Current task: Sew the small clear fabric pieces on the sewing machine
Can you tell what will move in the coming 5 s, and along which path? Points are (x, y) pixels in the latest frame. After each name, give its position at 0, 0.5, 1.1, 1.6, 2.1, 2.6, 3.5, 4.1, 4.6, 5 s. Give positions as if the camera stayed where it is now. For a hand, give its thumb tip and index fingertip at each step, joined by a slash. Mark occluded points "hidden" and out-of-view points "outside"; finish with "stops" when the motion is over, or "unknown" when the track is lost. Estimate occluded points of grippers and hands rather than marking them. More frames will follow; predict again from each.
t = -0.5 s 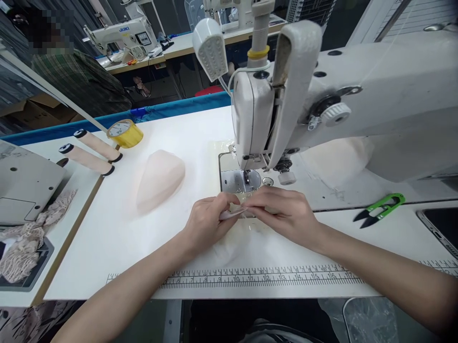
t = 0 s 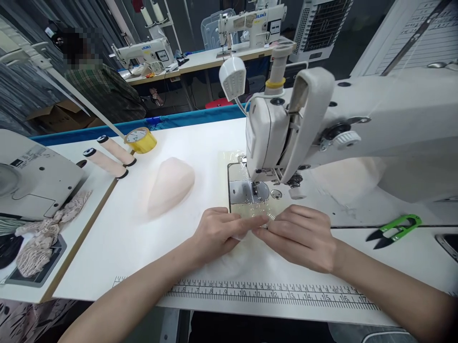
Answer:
sheer pale pink fabric piece: (250, 232) (252, 232) (255, 215) (260, 214) (260, 214) (260, 211) (259, 206) (252, 203) (255, 202) (257, 206)
left hand: (244, 220)/(265, 217) (250, 222)/(255, 221) (256, 218)/(254, 197) (258, 228)/(262, 209) (263, 221)/(263, 200) (263, 217)/(263, 197) (258, 213)/(262, 196) (230, 203)/(245, 205) (257, 201)/(252, 208) (255, 224)/(265, 213)
right hand: (265, 226)/(261, 238) (264, 226)/(263, 238) (263, 203)/(261, 210) (265, 199)/(260, 202) (283, 207)/(273, 210) (285, 207)/(274, 209) (281, 202)/(268, 199) (272, 203)/(268, 209) (269, 198)/(268, 200) (276, 208)/(266, 212)

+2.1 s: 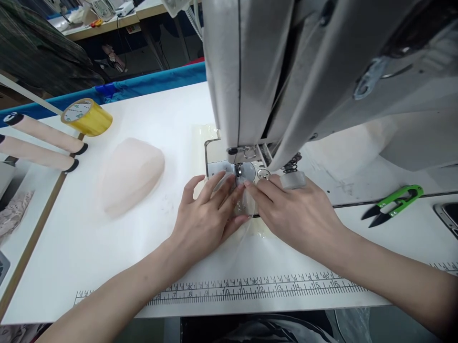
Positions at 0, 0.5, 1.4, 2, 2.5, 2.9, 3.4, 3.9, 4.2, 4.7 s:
sheer pale pink fabric piece: (243, 202) (244, 199) (241, 193) (233, 191) (236, 189) (239, 194) (238, 189) (236, 183) stops
left hand: (247, 211)/(246, 185) (247, 207)/(246, 182) (240, 202)/(245, 181) (206, 192)/(226, 193) (238, 188)/(234, 195) (238, 215)/(249, 201) (234, 213)/(247, 196) (232, 199)/(243, 183) (232, 203)/(248, 189) (234, 200)/(245, 186)
right hand: (271, 192)/(259, 195) (272, 191)/(261, 193) (268, 185)/(253, 182) (257, 190)/(253, 196) (253, 184)/(253, 185) (261, 195)/(251, 200) (263, 193)/(252, 199) (265, 182)/(250, 188) (259, 186)/(249, 189) (253, 190)/(247, 187)

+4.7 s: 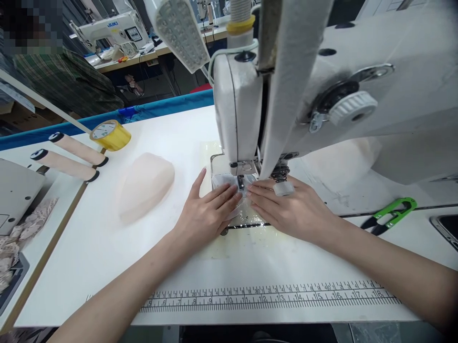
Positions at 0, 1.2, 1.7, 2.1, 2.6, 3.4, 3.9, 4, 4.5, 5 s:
sheer pale pink fabric piece: (239, 191) (236, 192) (237, 191) (235, 200) (241, 191) stops
left hand: (236, 208)/(246, 195) (237, 205)/(244, 190) (235, 202)/(232, 179) (224, 199)/(237, 193) (226, 202)/(243, 195) (230, 208)/(246, 196) (230, 207)/(245, 194) (231, 207)/(245, 194) (230, 206)/(240, 193) (232, 206)/(240, 193)
right hand: (253, 199)/(248, 197) (253, 195)/(253, 196) (261, 195)/(246, 194) (249, 211)/(239, 212) (251, 202)/(253, 197) (252, 195)/(253, 191) (255, 201)/(251, 198) (253, 208)/(250, 201) (256, 200)/(250, 207) (262, 199)/(251, 210)

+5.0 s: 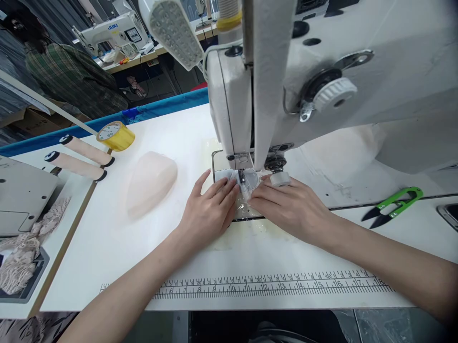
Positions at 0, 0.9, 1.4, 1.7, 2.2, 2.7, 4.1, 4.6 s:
sheer pale pink fabric piece: (240, 187) (241, 186) (240, 185) (241, 184) (240, 186) (245, 221) (121, 191) (151, 181)
left hand: (234, 200)/(241, 188) (235, 197)/(243, 183) (237, 198)/(241, 183) (237, 197)/(239, 175) (237, 196)/(233, 169) (238, 221)/(233, 225) (96, 170)/(112, 172) (136, 162)/(138, 154)
right hand: (263, 192)/(253, 204) (257, 188)/(251, 194) (251, 199)/(248, 195) (250, 195)/(247, 188) (253, 194)/(248, 185) (269, 235)/(260, 217) (140, 186)/(125, 171) (166, 181)/(159, 159)

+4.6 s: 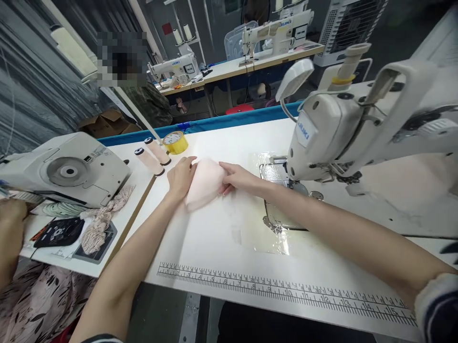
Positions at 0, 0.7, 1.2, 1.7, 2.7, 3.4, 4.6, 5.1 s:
sheer pale pink fabric piece: hidden (413, 186) (427, 198) (429, 295) (310, 221) (311, 226) (315, 227) (311, 226)
left hand: (195, 164)/(196, 157) (339, 248)/(335, 243) (430, 223)/(426, 191) (427, 252)/(382, 227) (300, 217)/(294, 210) (297, 217)/(306, 216) (302, 216)/(310, 216) (304, 217)/(298, 217)
right hand: (223, 182)/(215, 163) (457, 209)/(429, 207) outside/(443, 204) (381, 243)/(431, 274) (317, 214)/(312, 221) (319, 217)/(314, 214) (321, 217)/(316, 216) (321, 220)/(314, 221)

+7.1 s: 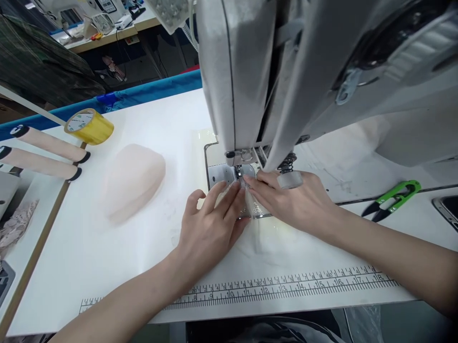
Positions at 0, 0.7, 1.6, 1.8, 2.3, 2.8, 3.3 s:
sheer pale pink fabric piece: (249, 208) (257, 225) (248, 203) (248, 202) (248, 202) (247, 198) (248, 206)
left hand: (246, 211)/(246, 190) (256, 233)/(252, 206) (247, 213)/(246, 189) (247, 210)/(245, 187) (246, 210)/(246, 188) (243, 208)/(245, 185) (231, 209)/(232, 213)
right hand: (258, 185)/(249, 179) (257, 192)/(244, 187) (266, 188)/(251, 179) (265, 186)/(248, 175) (268, 186)/(250, 176) (269, 180)/(252, 172) (272, 212)/(279, 225)

